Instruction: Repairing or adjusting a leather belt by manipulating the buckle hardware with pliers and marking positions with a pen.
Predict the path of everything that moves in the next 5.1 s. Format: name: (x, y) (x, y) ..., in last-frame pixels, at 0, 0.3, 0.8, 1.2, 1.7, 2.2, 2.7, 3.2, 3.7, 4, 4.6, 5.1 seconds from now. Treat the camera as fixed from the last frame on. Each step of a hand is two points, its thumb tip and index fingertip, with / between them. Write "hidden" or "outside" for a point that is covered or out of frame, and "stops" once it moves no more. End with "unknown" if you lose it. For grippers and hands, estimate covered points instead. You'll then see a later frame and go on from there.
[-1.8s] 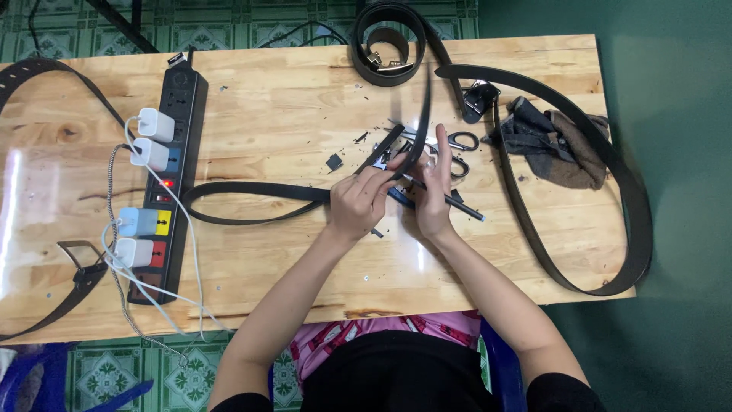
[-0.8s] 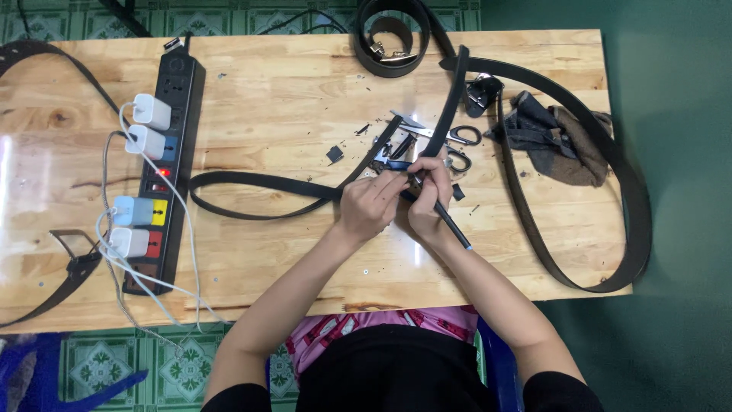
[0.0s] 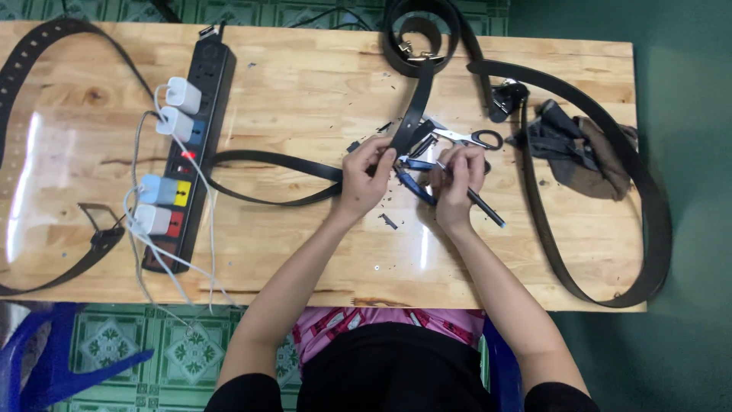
narrow black leather belt: (315, 169) (321, 161) (347, 133) (336, 141) (322, 137) (320, 146) stops
black pen with blue end: (474, 197) (477, 193) (530, 192) (556, 183) (479, 185) stops
left hand: (391, 149)/(399, 144) (393, 158)/(402, 152) (418, 188)/(420, 189) (399, 190)/(411, 191) (418, 193)/(416, 182) stops
right hand: (466, 154)/(454, 161) (465, 151)/(454, 162) (546, 150)/(523, 160) (523, 141)/(525, 152) (436, 162)/(446, 174) (451, 158)/(454, 176) stops

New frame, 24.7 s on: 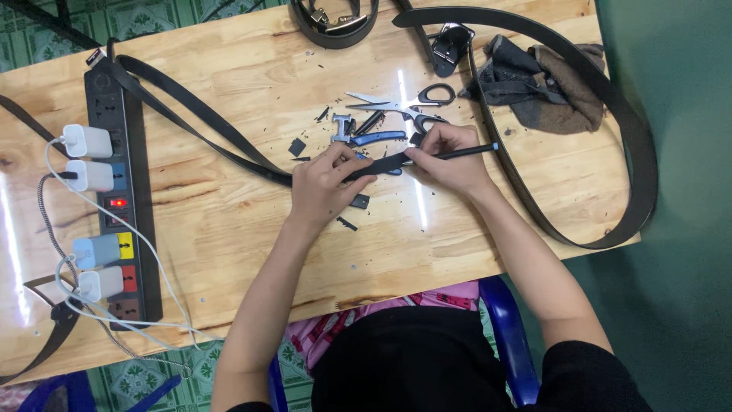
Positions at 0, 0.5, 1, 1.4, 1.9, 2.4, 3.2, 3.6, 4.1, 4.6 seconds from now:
right hand: (407, 150)/(421, 158) (414, 141)/(427, 159) (408, 141)/(416, 154) (406, 140)/(416, 155) (409, 141)/(418, 154) (409, 140)/(420, 156) (417, 137)/(428, 156) stops

